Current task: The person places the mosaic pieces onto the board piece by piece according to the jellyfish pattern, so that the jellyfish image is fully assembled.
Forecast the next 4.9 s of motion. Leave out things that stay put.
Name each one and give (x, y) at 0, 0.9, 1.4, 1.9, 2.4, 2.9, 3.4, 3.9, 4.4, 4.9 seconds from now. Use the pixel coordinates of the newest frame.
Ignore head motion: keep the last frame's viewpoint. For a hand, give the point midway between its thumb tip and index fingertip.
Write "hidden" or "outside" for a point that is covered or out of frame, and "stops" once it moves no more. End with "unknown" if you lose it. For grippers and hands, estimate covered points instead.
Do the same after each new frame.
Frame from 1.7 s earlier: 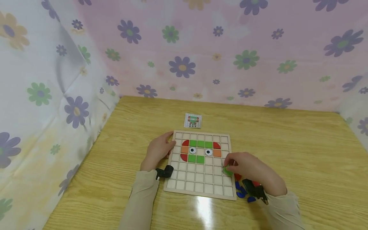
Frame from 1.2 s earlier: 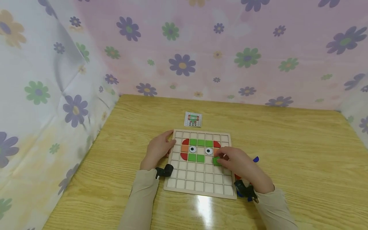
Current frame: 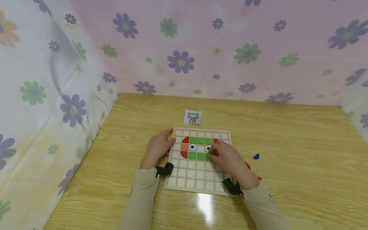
red quarter-circle tile: (248, 165) (248, 165) (248, 165) (248, 165) (244, 164) (240, 163) (239, 160) (238, 155) (228, 156) (219, 157)
right hand: (212, 157) (220, 156) (232, 156) (245, 158) (246, 164) (243, 163) (242, 161) (238, 158) (230, 156) (224, 156)

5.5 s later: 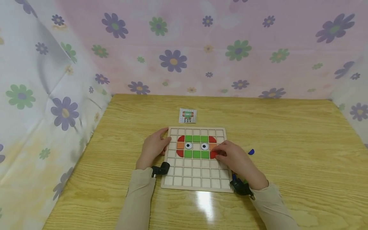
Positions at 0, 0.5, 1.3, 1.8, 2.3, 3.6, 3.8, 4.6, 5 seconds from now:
green square tile: (248, 182) (248, 182) (248, 182) (248, 182) (248, 182) (245, 180) (243, 176) (243, 168) (237, 159)
right hand: (217, 156) (217, 155) (215, 154) (222, 152) (236, 159) (246, 181) (244, 177) (244, 169) (239, 161)

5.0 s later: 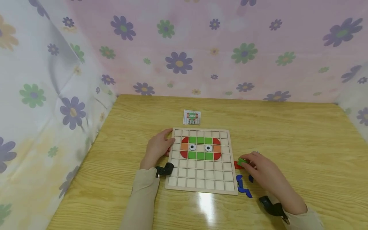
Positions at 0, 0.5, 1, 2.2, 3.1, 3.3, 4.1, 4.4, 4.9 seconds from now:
green square tile: (241, 162) (221, 160) (207, 160) (200, 164) stops
red quarter-circle tile: (251, 171) (251, 171) (251, 171) (251, 171) (251, 171) (251, 171) (240, 158) (236, 158) (236, 158)
right hand: (243, 163) (224, 159) (210, 160) (203, 165) (236, 156) (240, 157) (244, 160) (239, 158) (239, 157)

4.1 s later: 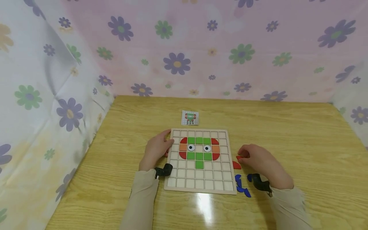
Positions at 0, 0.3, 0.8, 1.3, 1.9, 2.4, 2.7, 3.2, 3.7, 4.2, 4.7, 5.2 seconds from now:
red quarter-circle tile: (240, 158) (236, 158) (234, 157) (235, 157) (238, 154) (237, 152) (233, 150) (224, 155) (215, 161) (208, 164) stops
right hand: (242, 159) (237, 158) (237, 157) (237, 155) (239, 157) (239, 154) (235, 152) (225, 155) (217, 162) (210, 165) (209, 167) (212, 163)

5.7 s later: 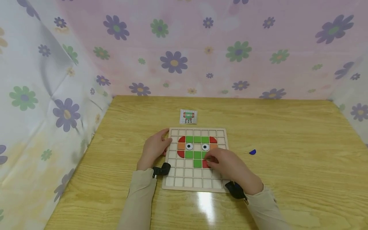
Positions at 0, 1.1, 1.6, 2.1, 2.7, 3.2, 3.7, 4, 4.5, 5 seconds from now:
red quarter-circle tile: hidden (234, 162) (234, 154) (235, 152) (229, 153) (217, 152) (204, 153) (198, 154) (193, 157) (190, 161)
right hand: (210, 163) (235, 161) (236, 158) (236, 157) (229, 156) (221, 154) (207, 153) (201, 155) (197, 157) (192, 161)

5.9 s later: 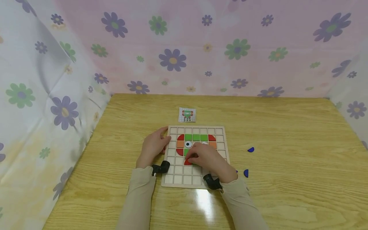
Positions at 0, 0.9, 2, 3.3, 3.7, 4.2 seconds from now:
right hand: (190, 162) (203, 151) (243, 145) (251, 151) (250, 148) (250, 148)

